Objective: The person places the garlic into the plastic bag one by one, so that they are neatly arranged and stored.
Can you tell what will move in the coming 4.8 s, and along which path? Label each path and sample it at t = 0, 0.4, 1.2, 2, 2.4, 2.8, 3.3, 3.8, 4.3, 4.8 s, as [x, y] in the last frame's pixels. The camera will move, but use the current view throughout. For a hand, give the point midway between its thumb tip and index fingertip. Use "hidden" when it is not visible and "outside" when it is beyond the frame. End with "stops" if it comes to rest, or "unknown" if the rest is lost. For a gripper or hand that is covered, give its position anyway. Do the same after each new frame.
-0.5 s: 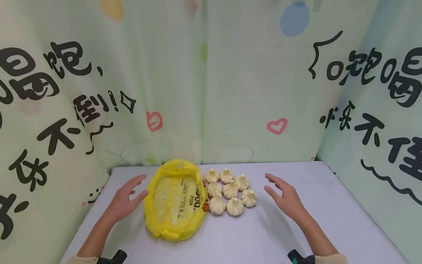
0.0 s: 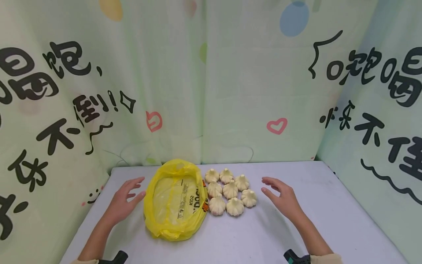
white garlic bulb: [249, 198] [249, 198] [249, 198] [249, 198] [249, 198] [248, 199] [249, 198] [250, 191] [245, 187] [240, 187]
left hand: [153, 185] [155, 187] [152, 190] [153, 192] [156, 194] [155, 195] stops
right hand: [267, 183] [264, 185] [259, 187] [257, 191] [256, 191] [256, 193] [258, 192] [258, 185] [254, 180] [249, 180]

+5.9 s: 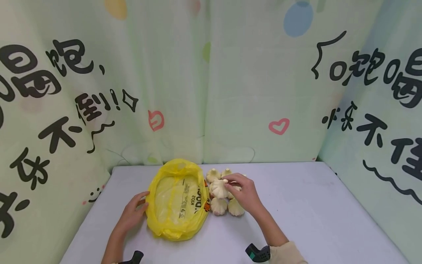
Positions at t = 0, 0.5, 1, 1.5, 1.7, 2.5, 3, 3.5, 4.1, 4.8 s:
white garlic bulb: [220, 188] [213, 189] [207, 190] [202, 191] [200, 192] [196, 194] [194, 198] [194, 201] [193, 203] [194, 205]
right hand: [229, 181] [222, 182] [215, 181] [210, 182] [209, 183] [203, 186] [201, 189] [201, 192] stops

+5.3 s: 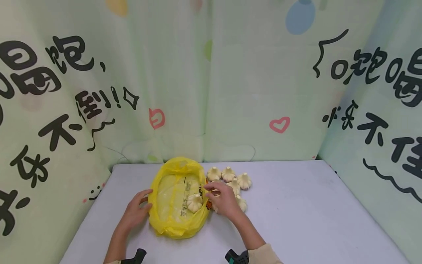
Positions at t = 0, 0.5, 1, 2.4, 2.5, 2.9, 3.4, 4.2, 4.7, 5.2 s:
white garlic bulb: [242, 205] [242, 205] [242, 205] [242, 205] [242, 205] [236, 207] [237, 206] [237, 203] [234, 202] [230, 201]
right hand: [211, 190] [221, 187] [234, 186] [243, 195] [242, 196] [242, 196] [243, 194] [245, 190] [243, 187] [238, 187]

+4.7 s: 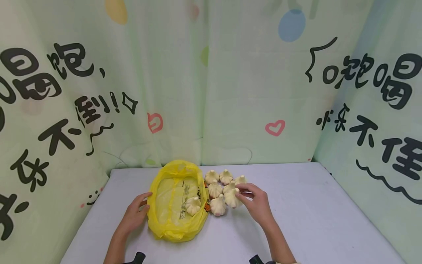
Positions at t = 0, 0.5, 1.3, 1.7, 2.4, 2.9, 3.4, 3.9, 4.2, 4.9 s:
white garlic bulb: [232, 198] [227, 197] [217, 197] [213, 198] [203, 201] [198, 202] [192, 205] [186, 208] [183, 210] [179, 215]
right hand: [241, 189] [235, 189] [225, 189] [220, 189] [212, 191] [206, 192] [199, 195] [193, 198] [191, 199] [187, 205]

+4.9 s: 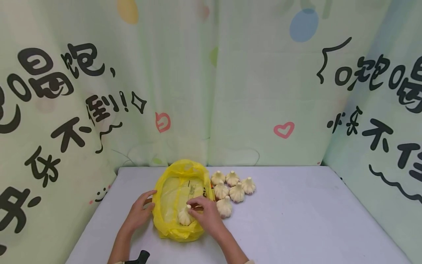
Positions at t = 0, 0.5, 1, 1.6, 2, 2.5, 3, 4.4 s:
right hand: [193, 206] [192, 209] [196, 205] [207, 200] [214, 198] [224, 195] [230, 195] [230, 198]

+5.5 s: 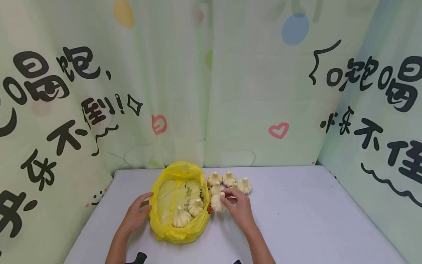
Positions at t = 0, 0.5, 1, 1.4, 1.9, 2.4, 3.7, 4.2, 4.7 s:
white garlic bulb: [218, 203] [215, 200] [208, 198] [203, 198] [191, 198] [184, 196] [169, 199] [167, 204] [165, 210]
right hand: [226, 194] [223, 191] [217, 188] [211, 189] [200, 189] [193, 187] [179, 190] [175, 194] [173, 199]

